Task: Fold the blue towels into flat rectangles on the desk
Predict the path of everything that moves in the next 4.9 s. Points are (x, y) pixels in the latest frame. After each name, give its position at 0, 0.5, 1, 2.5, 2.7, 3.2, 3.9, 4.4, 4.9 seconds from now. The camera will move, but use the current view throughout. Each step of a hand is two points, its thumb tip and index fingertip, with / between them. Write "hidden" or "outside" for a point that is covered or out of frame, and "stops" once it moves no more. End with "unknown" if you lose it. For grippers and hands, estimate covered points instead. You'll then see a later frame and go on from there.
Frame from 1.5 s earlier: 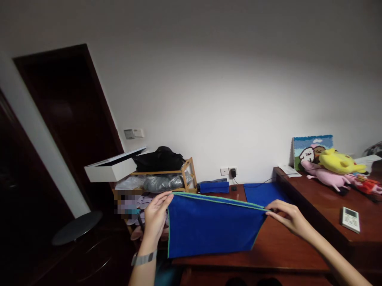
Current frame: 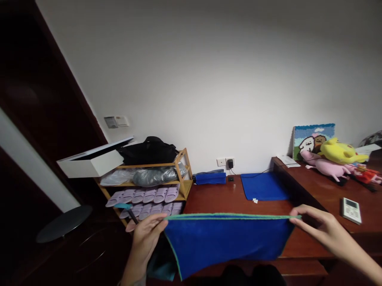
blue towel with green trim: (227, 241) (224, 225) (225, 230) (227, 226) (228, 226) (224, 225) (224, 221) stops
left hand: (167, 220)/(164, 216) (190, 203)/(189, 205) (218, 216)/(219, 207) (227, 206)/(227, 199) (231, 205)/(230, 198) (211, 201)/(209, 196) (233, 201)/(233, 194) (212, 199)/(209, 193) (217, 198)/(215, 191)
right hand: (292, 221)/(291, 218) (242, 188)/(242, 189) (233, 233)/(237, 222) (235, 206)/(237, 198) (236, 206)/(237, 199) (235, 203)/(237, 196) (235, 200)/(236, 194) stops

